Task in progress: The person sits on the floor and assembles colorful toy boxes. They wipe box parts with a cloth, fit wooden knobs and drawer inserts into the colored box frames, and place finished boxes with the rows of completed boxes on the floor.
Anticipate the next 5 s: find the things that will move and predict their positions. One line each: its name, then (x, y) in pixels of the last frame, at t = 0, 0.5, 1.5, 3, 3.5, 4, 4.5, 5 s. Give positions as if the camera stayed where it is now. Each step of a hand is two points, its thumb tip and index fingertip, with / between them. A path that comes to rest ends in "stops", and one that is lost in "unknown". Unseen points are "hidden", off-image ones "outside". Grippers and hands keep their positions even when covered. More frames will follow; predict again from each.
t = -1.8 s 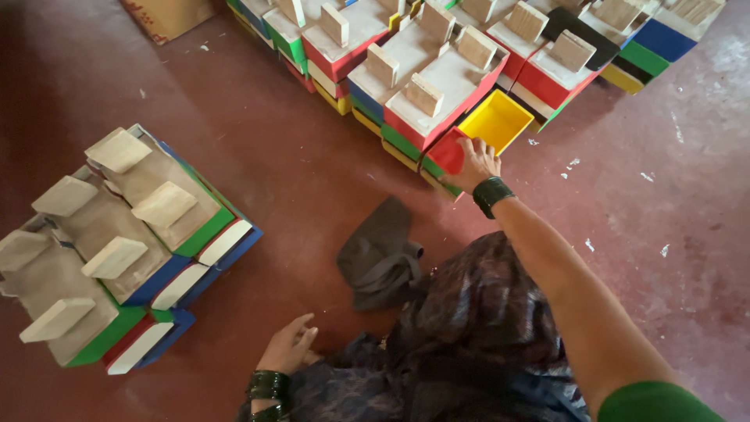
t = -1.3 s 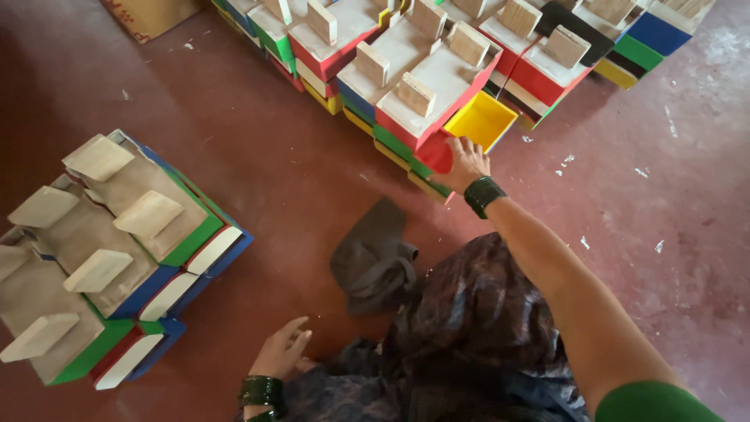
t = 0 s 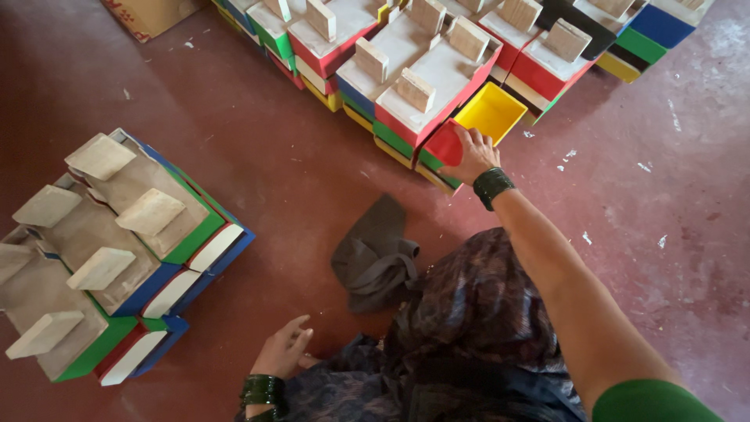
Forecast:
toy box with red and yellow compartments: (471, 132) (471, 132) (469, 149) (466, 152) (456, 130) stops
left hand: (309, 331)/(306, 316) (309, 330)/(305, 316) (301, 340)/(301, 330) (299, 327)/(300, 317) (295, 314)/(294, 301) (295, 320)/(292, 307) (296, 325)/(293, 313) (297, 318)/(294, 304)
right hand: (441, 174)/(456, 127) (446, 178)/(457, 126) (430, 117)/(454, 106) (486, 132)/(511, 110) (438, 174)/(440, 132) (433, 167)/(437, 131) (432, 176)/(428, 146) (430, 170)/(426, 139)

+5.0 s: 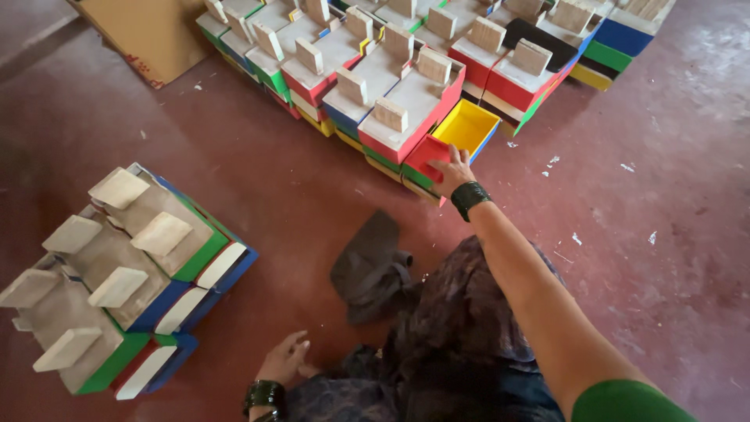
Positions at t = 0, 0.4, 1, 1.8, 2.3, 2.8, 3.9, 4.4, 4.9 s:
toy box with red and yellow compartments: (450, 147) (448, 147) (447, 146) (448, 146) (448, 146) (450, 146) (446, 144) (436, 154) (436, 154)
left hand: (308, 342)/(304, 329) (307, 342)/(302, 331) (307, 343)/(304, 332) (305, 344)/(302, 334) (306, 343)/(302, 333) (305, 341)/(301, 332) (318, 329)/(314, 319) (343, 305)/(335, 297) (364, 288)/(359, 282)
right hand: (429, 188)/(423, 159) (426, 187)/(420, 162) (426, 189)/(419, 160) (425, 190)/(419, 160) (425, 189)/(420, 159) (425, 187)/(419, 158) (427, 175)/(435, 144) (380, 226)/(360, 183) (209, 203)/(155, 184)

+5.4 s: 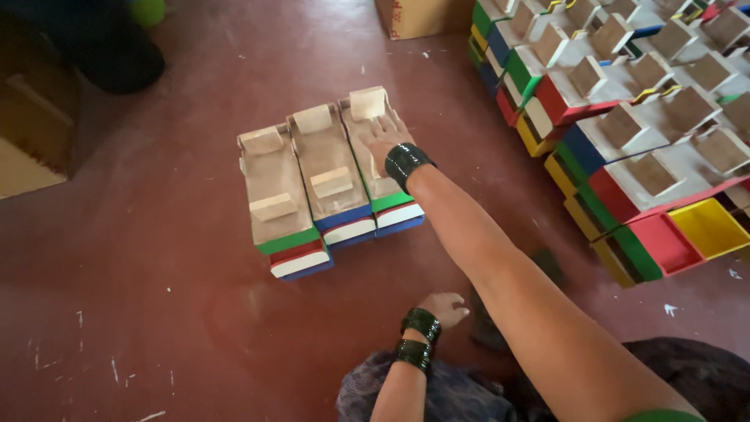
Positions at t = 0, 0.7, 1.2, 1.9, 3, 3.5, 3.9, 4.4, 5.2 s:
green and blue toy box with wooden tabs: (375, 147) (381, 152) (392, 156) (476, 192) (469, 226) (473, 226) (476, 225) (462, 234) (434, 250)
left hand: (470, 309)/(464, 299) (462, 294)/(455, 282) (422, 234)/(393, 221) (444, 254)/(427, 235) (400, 245)/(404, 234) (399, 245)/(404, 236) (402, 245)/(407, 237) (401, 244)/(400, 231) (416, 255)/(373, 225)
right hand: (382, 162)/(355, 129) (390, 183)/(376, 171) (412, 198)/(396, 188) (459, 245)/(461, 226) (501, 230)/(497, 216) (509, 239)/(498, 226) (514, 236)/(501, 226) (490, 251)/(479, 232) (427, 277)/(426, 253)

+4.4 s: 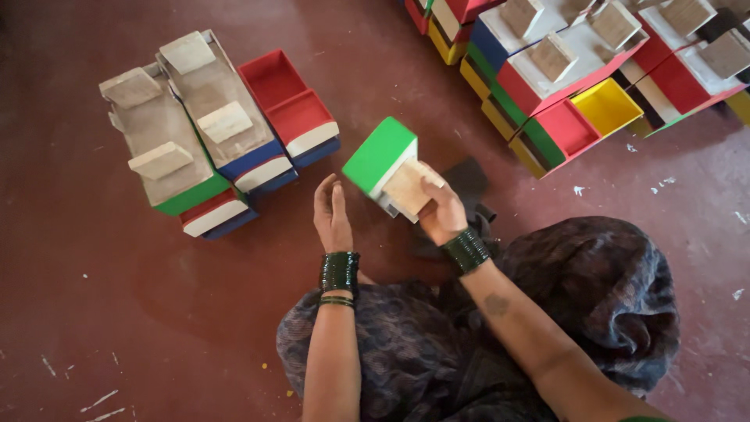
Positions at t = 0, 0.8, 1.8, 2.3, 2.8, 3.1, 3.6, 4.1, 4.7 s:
green and blue toy box with wooden tabs: (389, 168) (359, 190) (344, 193) (347, 202) (346, 201) (348, 199) (345, 187) (346, 189) (337, 192)
dark gray cloth: (459, 199) (459, 199) (459, 199) (459, 199) (447, 213) (475, 204) (378, 232) (355, 222) (352, 244)
left hand: (337, 189)/(334, 176) (353, 197)/(300, 175) (324, 227)/(268, 191) (331, 221)/(273, 193) (333, 216)/(294, 195) (334, 213)/(298, 202) (330, 207)/(299, 199) (313, 204)/(308, 206) (300, 201)/(302, 208)
right hand: (425, 179)/(413, 162) (369, 218)/(365, 194) (458, 198)/(465, 179) (461, 181)/(493, 172) (456, 177)/(463, 174) (484, 179)/(482, 171) (369, 230)/(360, 205) (342, 238)/(335, 196) (345, 271)/(339, 234)

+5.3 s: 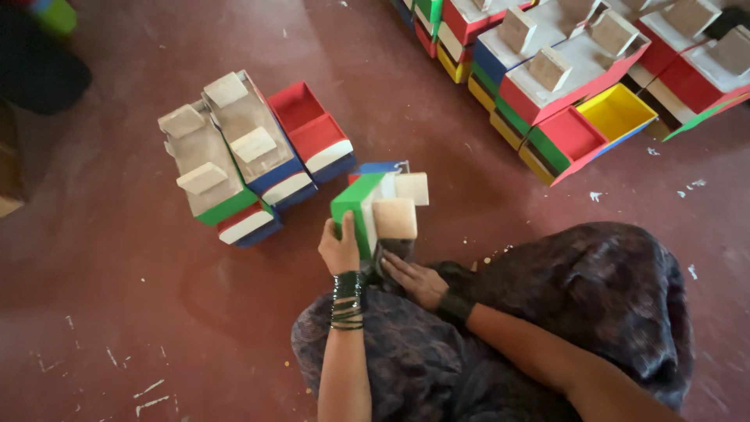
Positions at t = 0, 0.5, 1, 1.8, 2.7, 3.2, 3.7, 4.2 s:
green and blue toy box with wooden tabs: (375, 205) (358, 211) (348, 220) (335, 218) (344, 214) (369, 226) (371, 235) (366, 242)
dark gray cloth: (391, 258) (394, 259) (388, 264) (364, 272) (388, 261) (559, 159) (433, 233) (448, 237)
left hand: (348, 214)/(344, 220) (323, 220)/(329, 226) (299, 234)/(313, 238) (284, 241)/(299, 237) (296, 230)/(311, 232) (325, 224)/(334, 236) (323, 239)/(331, 251) (322, 240)/(329, 253)
right hand: (402, 281)/(386, 256) (399, 226)/(393, 203) (370, 266)/(363, 238) (371, 269)/(353, 238) (417, 258)/(400, 236) (523, 194)/(525, 174) (381, 259)/(363, 252) (402, 244)/(379, 240)

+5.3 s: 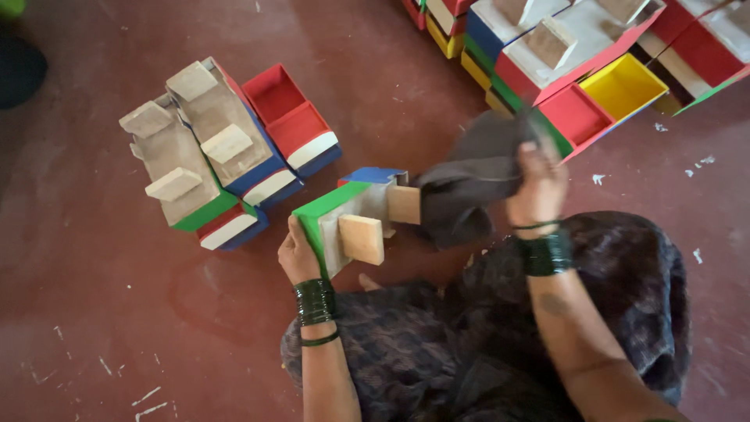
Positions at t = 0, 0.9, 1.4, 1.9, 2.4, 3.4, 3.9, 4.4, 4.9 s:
green and blue toy box with wooden tabs: (352, 218) (340, 224) (345, 225) (344, 222) (346, 220) (342, 222) (335, 224) (335, 220) (333, 216)
dark gray cloth: (480, 176) (477, 212) (482, 212) (480, 210) (479, 210) (477, 210) (469, 213) (465, 213) (458, 215)
left hand: (292, 217)/(310, 224) (281, 223)/(302, 228) (285, 221)/(304, 232) (287, 222)/(306, 229) (291, 219)/(310, 226) (284, 223)/(305, 231) (270, 220)/(292, 227) stops
right hand: (527, 150)/(531, 127) (391, 201)/(388, 192) (398, 208)/(394, 191) (399, 216)/(390, 199) (395, 216)/(390, 194) (422, 183)/(408, 179) (415, 191)/(396, 192) (449, 195)/(430, 195) (424, 215)/(418, 214)

